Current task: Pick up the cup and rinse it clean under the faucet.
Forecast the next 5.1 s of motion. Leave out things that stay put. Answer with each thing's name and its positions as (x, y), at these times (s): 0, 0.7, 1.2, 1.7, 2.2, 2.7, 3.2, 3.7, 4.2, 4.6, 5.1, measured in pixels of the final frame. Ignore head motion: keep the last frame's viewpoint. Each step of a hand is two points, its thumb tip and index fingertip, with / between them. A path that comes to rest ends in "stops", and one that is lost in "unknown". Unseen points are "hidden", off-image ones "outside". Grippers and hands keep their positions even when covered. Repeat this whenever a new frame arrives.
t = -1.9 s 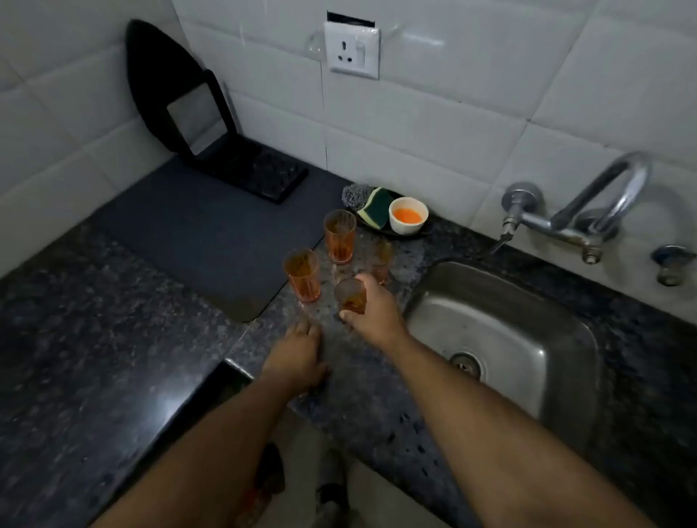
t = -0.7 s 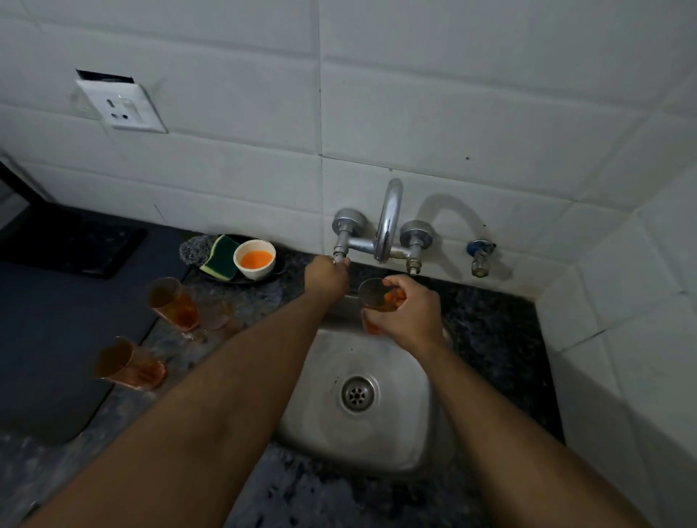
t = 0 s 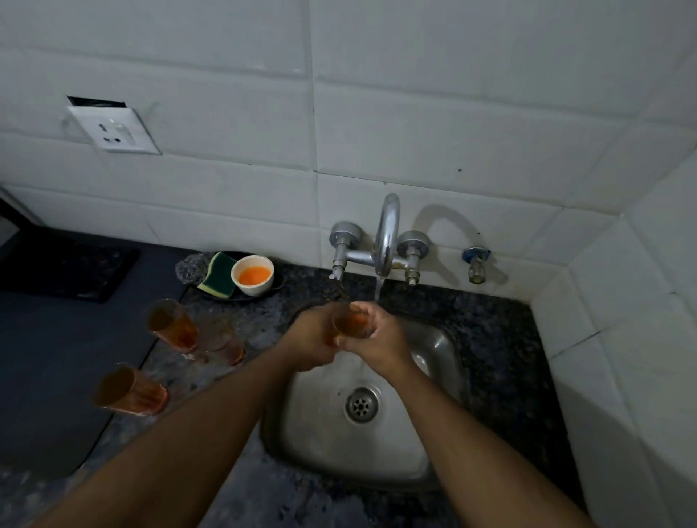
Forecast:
small clear drinking glass: (351, 323) (334, 330) (332, 328) (332, 339) (336, 332) (341, 344) (347, 342) (349, 350) (342, 343) (343, 360) (341, 363)
left hand: (337, 351)/(345, 315) (329, 359)/(337, 334) (341, 351)/(334, 327) (324, 373)/(338, 338) (341, 355)/(340, 333) (330, 374)/(344, 342) (327, 374)/(349, 353) (348, 353)/(347, 348) (344, 381)/(351, 350) (348, 395)/(351, 357) (337, 337)/(333, 354)
right hand: (337, 345)/(348, 310) (343, 352)/(339, 342) (339, 350)/(335, 344) (341, 358)/(345, 360) (341, 355)/(339, 354) (349, 361)/(351, 363) (361, 350)/(355, 340) (340, 358)/(336, 361) (339, 354)/(346, 363) (354, 354)/(357, 343) (360, 362)/(346, 360)

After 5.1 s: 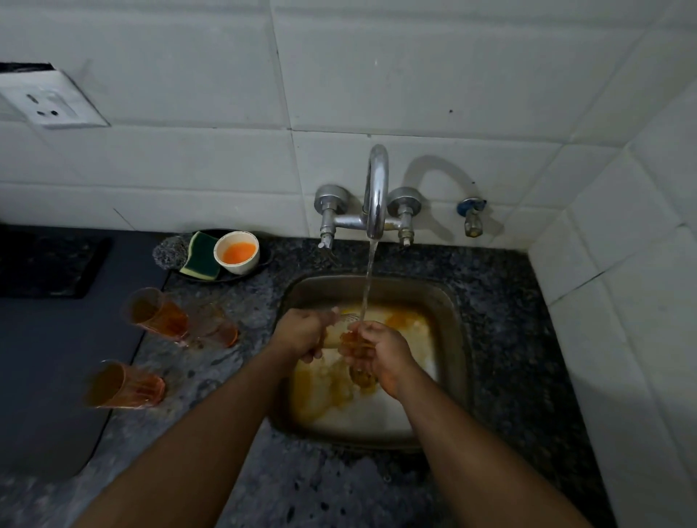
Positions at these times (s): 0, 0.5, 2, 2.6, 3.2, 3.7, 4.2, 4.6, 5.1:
small clear drinking glass: (342, 334) (340, 317) (353, 333) (343, 316) (349, 327) (350, 328) (357, 335) (348, 322) (352, 340)
left hand: (335, 308)/(333, 325) (329, 300)/(340, 314) (341, 317)/(351, 332) (337, 297)/(348, 312) (349, 315)/(352, 338) (338, 325)/(344, 327) (354, 334)/(360, 351) (341, 319)/(359, 327) (350, 318)/(348, 346)
right hand: (361, 331)/(348, 330) (341, 332)/(340, 334) (355, 340)/(359, 340) (337, 331)/(341, 339) (369, 320)/(369, 317) (356, 337)/(342, 338) (372, 332)/(372, 328) (350, 335)/(357, 301) (363, 314)/(350, 320)

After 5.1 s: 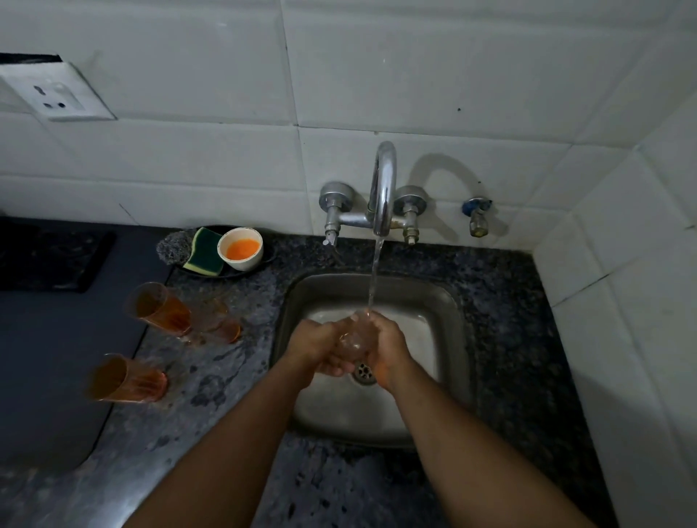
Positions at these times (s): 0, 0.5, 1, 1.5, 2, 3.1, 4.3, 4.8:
small clear drinking glass: (355, 337) (344, 326) (355, 319) (354, 320) (341, 307) stops
left hand: (354, 316)/(351, 344) (345, 294)/(354, 336) (341, 297)/(366, 312) (340, 301)/(362, 313) (351, 290)/(356, 304) (357, 290)/(355, 299) (364, 293)/(360, 300) (368, 287)/(361, 300)
right hand: (367, 312)/(353, 318) (342, 304)/(347, 290) (366, 305)/(360, 299) (351, 315)/(356, 301) (369, 301)/(366, 294) (360, 292)/(349, 311) (361, 296)/(361, 308) (362, 297)/(357, 310)

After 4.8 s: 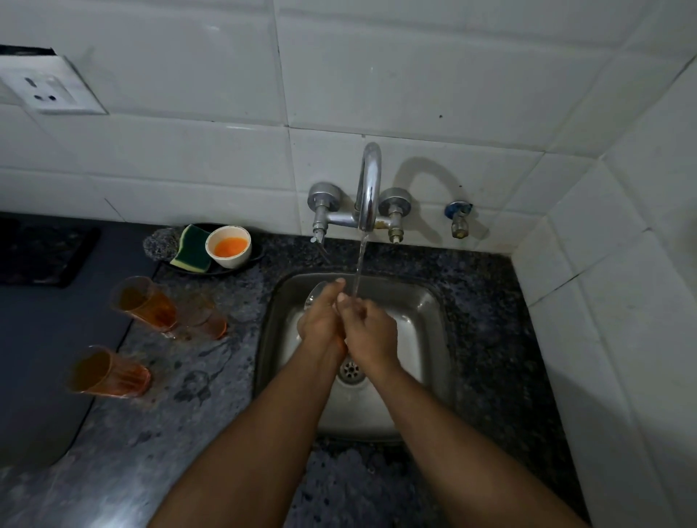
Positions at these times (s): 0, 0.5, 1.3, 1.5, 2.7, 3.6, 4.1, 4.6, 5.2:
small clear drinking glass: (326, 302) (335, 313) (344, 308) (355, 318) (357, 308) (354, 298) (354, 299) (356, 291) (343, 326)
left hand: (354, 282)/(347, 296) (349, 283)/(347, 301) (357, 275)/(360, 299) (341, 274)/(362, 306) (333, 272)/(371, 293) (329, 246)/(315, 239) (312, 242)/(304, 231) (310, 239)/(299, 220) (330, 292)/(326, 305)
right hand: (348, 292)/(343, 305) (349, 296)/(346, 315) (364, 291)/(352, 327) (358, 296)/(341, 321) (344, 326)/(355, 305) (342, 323)/(359, 296) (340, 325)/(358, 298) (340, 321)/(358, 291) (342, 353)/(356, 334)

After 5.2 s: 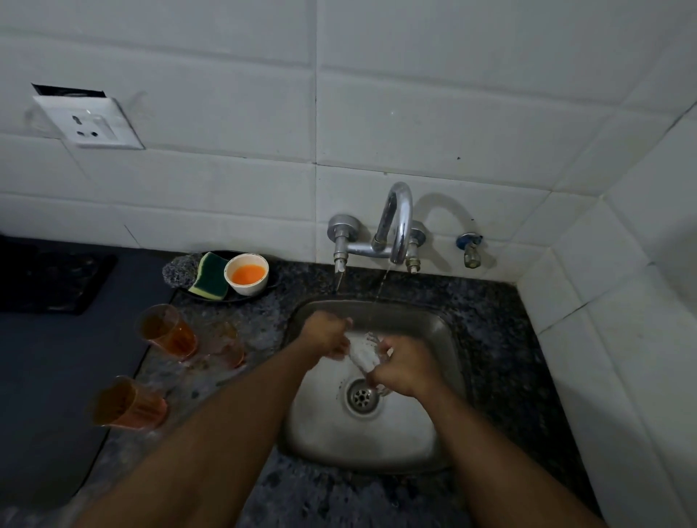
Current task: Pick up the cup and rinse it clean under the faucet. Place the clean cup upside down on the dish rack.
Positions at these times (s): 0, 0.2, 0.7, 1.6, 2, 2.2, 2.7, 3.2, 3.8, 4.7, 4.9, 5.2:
small clear drinking glass: (365, 354) (363, 353) (348, 344) (332, 341) (334, 345) (336, 357) (316, 414) (143, 474) (26, 353) (53, 253) (56, 253) (31, 249)
left hand: (350, 320)/(345, 333) (350, 328)/(356, 351) (318, 345)/(316, 354) (283, 362)/(292, 351) (286, 366)/(294, 354) (286, 380)/(294, 358) (261, 469)/(260, 452) outside outside (26, 346)/outside (27, 347)/outside (19, 346)/outside
right hand: (368, 382)/(380, 363) (365, 374)/(374, 359) (336, 367)/(343, 342) (317, 357)/(329, 326) (319, 361)/(331, 333) (324, 374)/(336, 347) (300, 461)/(312, 417) outside/(104, 474) outside (13, 256)/(15, 234) (17, 258)/(20, 230) (5, 275)/outside

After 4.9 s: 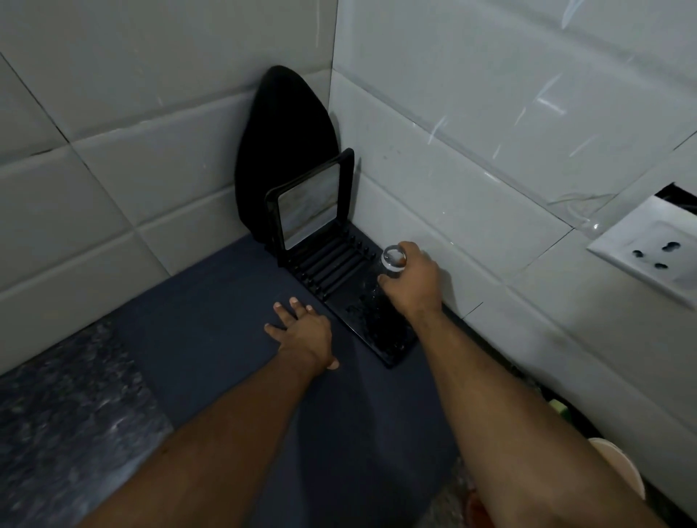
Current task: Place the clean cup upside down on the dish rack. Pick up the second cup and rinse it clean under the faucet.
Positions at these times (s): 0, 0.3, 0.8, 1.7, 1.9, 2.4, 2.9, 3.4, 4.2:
left hand: (331, 367)/(302, 304) (330, 365)/(304, 304) (372, 502)/(361, 483) outside outside outside outside outside outside
right hand: (381, 281)/(397, 252) (382, 312)/(406, 258) outside/(474, 500) outside outside outside outside outside outside

